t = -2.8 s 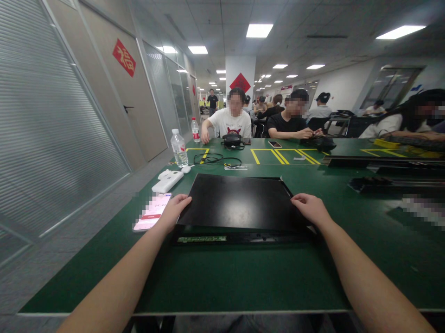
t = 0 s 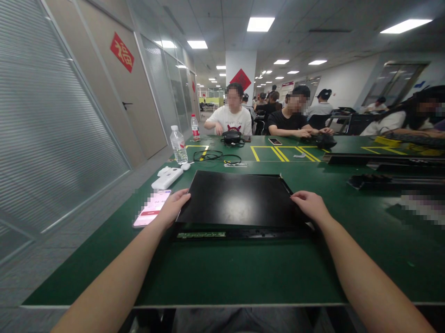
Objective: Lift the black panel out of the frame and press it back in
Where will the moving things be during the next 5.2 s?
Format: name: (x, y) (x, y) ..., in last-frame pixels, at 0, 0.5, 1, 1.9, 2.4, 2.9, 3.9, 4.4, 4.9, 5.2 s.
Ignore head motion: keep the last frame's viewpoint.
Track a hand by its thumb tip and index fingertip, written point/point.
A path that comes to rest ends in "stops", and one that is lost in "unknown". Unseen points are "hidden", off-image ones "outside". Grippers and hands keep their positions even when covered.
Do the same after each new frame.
left hand: (195, 194)/(195, 192) (194, 195)/(192, 192) (193, 201)/(192, 198) (194, 202)/(193, 198) (193, 202)/(193, 199) (194, 203)/(194, 199) (189, 230)/(201, 208) (189, 230)/(202, 209) (189, 229)/(201, 210) (193, 225)/(202, 209)

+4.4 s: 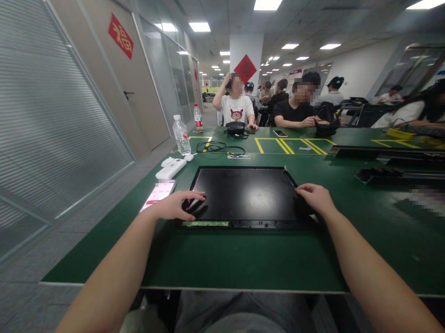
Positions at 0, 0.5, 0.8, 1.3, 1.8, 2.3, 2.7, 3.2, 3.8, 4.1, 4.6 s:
left hand: (193, 219)/(205, 200) (193, 217)/(204, 200) (197, 214)/(205, 199) (192, 194)/(197, 192) (192, 195)/(198, 192) (192, 194)/(197, 190) (192, 194)/(192, 191) (190, 190)/(197, 186) (193, 191)/(194, 184) stops

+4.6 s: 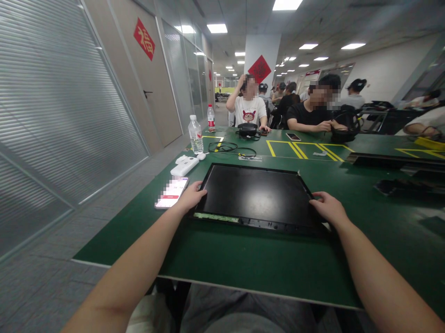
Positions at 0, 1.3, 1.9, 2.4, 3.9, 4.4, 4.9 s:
black rectangular panel: (255, 191) (253, 190) (253, 193) (252, 191) (340, 172) (349, 182) (336, 181)
left hand: (207, 191)/(205, 183) (211, 186)/(199, 178) (207, 190)/(211, 184) (211, 187)/(209, 184) (204, 192)/(209, 186) (198, 192)/(208, 185) (198, 196)/(210, 188)
right hand: (311, 201)/(311, 197) (311, 201)/(311, 197) (311, 200)/(310, 197) (311, 200)/(308, 195) (355, 190)/(373, 190) (358, 196)/(379, 198) (343, 200)/(355, 199)

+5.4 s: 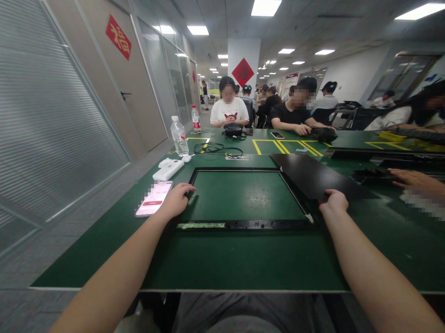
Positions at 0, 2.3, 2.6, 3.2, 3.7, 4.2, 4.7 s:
black rectangular panel: (317, 175) (241, 185) (234, 182) (232, 185) (236, 188) stops
left hand: (184, 199)/(196, 192) (188, 183)/(185, 180) unknown
right hand: (335, 184)/(331, 187) (297, 185)/(296, 188) (295, 187)/(292, 186) (295, 187)/(294, 186) (297, 187)/(301, 187) (298, 187)/(301, 188) (296, 188)/(298, 190)

